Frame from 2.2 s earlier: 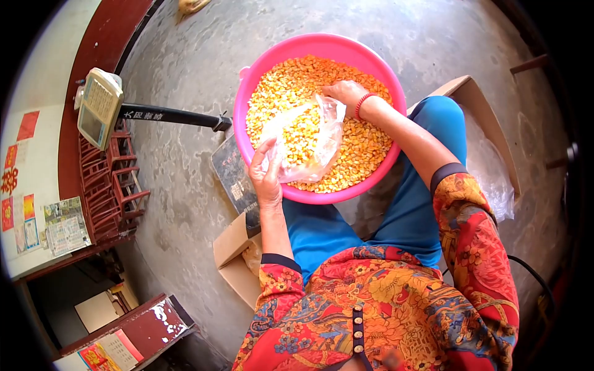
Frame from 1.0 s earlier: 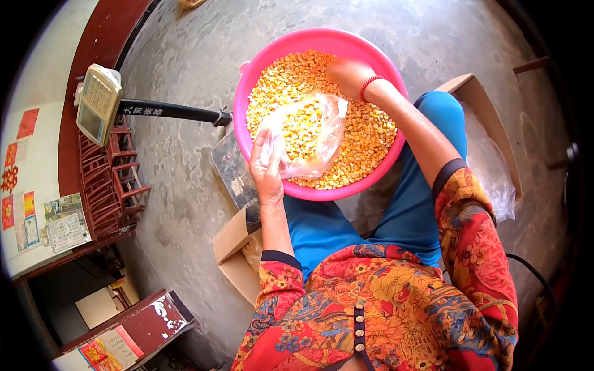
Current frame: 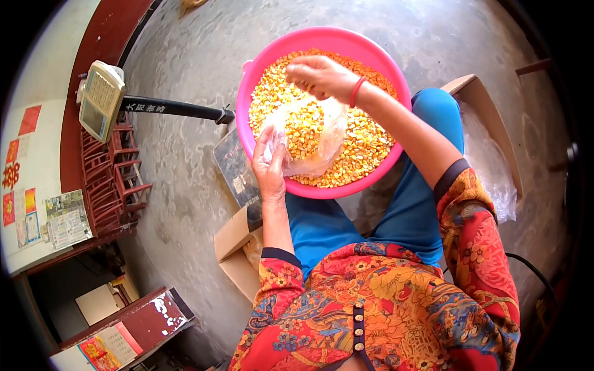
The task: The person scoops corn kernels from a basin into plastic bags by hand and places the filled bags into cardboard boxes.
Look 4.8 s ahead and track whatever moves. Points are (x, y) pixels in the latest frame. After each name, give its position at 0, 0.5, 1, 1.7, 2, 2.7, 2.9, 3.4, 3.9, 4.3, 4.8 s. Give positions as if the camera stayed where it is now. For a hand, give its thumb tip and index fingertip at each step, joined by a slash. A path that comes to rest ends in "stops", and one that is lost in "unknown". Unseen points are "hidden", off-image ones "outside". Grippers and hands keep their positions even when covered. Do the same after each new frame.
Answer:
clear plastic bag of corn: (303, 135) (307, 135) (284, 139) (269, 149) (198, 159) (230, 175) (239, 178) stops
left hand: (283, 145)/(271, 127) (279, 145)/(271, 127) (218, 146)/(216, 130) (207, 131)/(217, 122) (121, 174)/(125, 159) (205, 180)/(208, 177) (218, 186)/(220, 184) (237, 192)/(230, 188) (286, 177)/(276, 170) (285, 178)/(278, 173) (284, 179)/(279, 177)
right hand: (288, 70)/(289, 84) (336, 104)/(331, 85) (304, 79)/(286, 80) (308, 78)/(298, 76) (315, 77)/(308, 76) (316, 84)/(308, 85) (314, 85)/(307, 87) (315, 87)/(308, 88) (331, 93)/(326, 93) (328, 94)/(324, 95) (324, 95)/(322, 95)

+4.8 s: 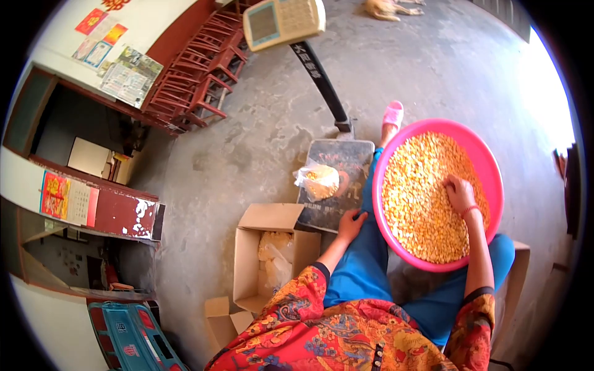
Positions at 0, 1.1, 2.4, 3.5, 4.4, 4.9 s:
clear plastic bag of corn: (318, 181) (317, 181) (338, 146) (417, 203) (420, 202) (413, 218)
left hand: (366, 215)/(360, 210) (293, 178)/(281, 178) (287, 111)/(293, 104) (402, 172)/(409, 168) (427, 181)/(427, 190) (423, 178)/(426, 183)
right hand: (450, 187)/(449, 186) (450, 185)/(448, 183) (451, 188)/(447, 186) (442, 222)/(439, 216) (406, 210)/(406, 202) (411, 207)/(412, 204)

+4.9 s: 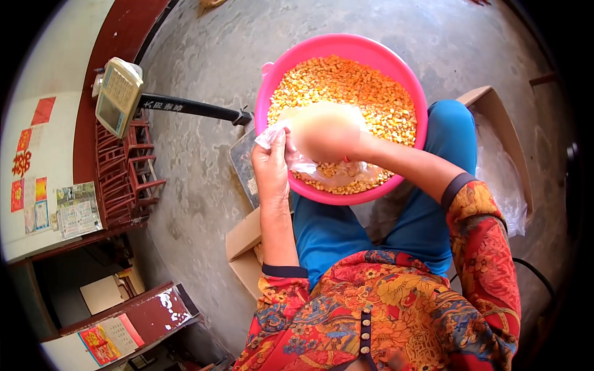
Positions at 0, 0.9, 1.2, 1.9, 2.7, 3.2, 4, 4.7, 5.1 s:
clear plastic bag of corn: (327, 160) (332, 143) (332, 144) (309, 136) (307, 138) (280, 135) (239, 179) (257, 184) (257, 184)
left hand: (280, 131)/(288, 132) (284, 123)/(283, 120) (272, 132)/(273, 131) (248, 141)/(254, 137) (325, 141)/(276, 109) (203, 141)/(186, 117) (206, 176)/(204, 171) (268, 197)/(276, 195) (316, 184)/(296, 174)
right hand: (312, 155)/(312, 151) (324, 79)/(319, 70) (333, 119)/(342, 104) (314, 76)/(308, 85) (313, 125)/(283, 105) (331, 83)/(321, 78) (339, 87)/(333, 88) (336, 85)/(333, 87) (343, 91)/(338, 92)

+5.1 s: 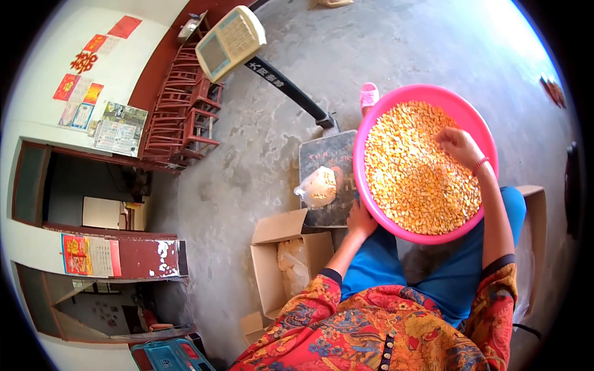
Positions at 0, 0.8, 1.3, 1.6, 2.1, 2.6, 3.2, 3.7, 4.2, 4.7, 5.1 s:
clear plastic bag of corn: (318, 187) (318, 187) (318, 187) (318, 187) (318, 187) (320, 186) (319, 187) (285, 196) (261, 259) (282, 274) (282, 272)
left hand: (378, 211)/(365, 195) (375, 209)/(360, 193) (374, 208)/(358, 193) (373, 209)/(358, 193) (315, 200)/(302, 203) (303, 185)/(290, 189) (310, 184)/(297, 189) (256, 192)/(253, 189) (238, 252)/(234, 248) (278, 279)/(280, 277) (308, 282)/(302, 283)
right hand: (444, 144)/(439, 142) (451, 159)/(451, 158) (448, 162)/(447, 159) (448, 162)/(448, 160) (450, 155)/(449, 155) (449, 155)/(446, 155) (448, 155)/(445, 154) stops

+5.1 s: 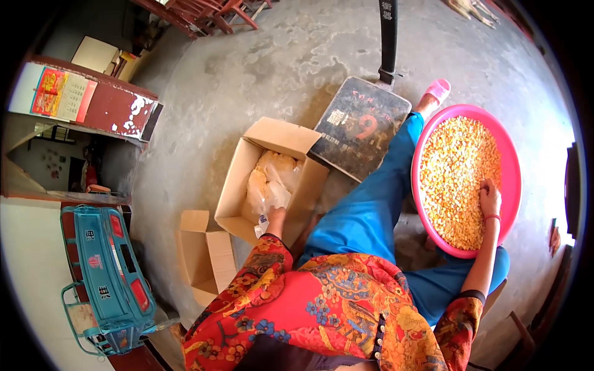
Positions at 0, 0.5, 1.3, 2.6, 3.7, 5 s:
left hand: (281, 207)/(273, 204) (273, 199)/(275, 200) (357, 117)/(359, 113) (441, 125)/(451, 106) stops
right hand: (485, 189)/(484, 187) (485, 191)/(484, 189) (496, 187)/(495, 183) (514, 197)/(520, 187) (511, 201)/(518, 192) (511, 200)/(517, 191)

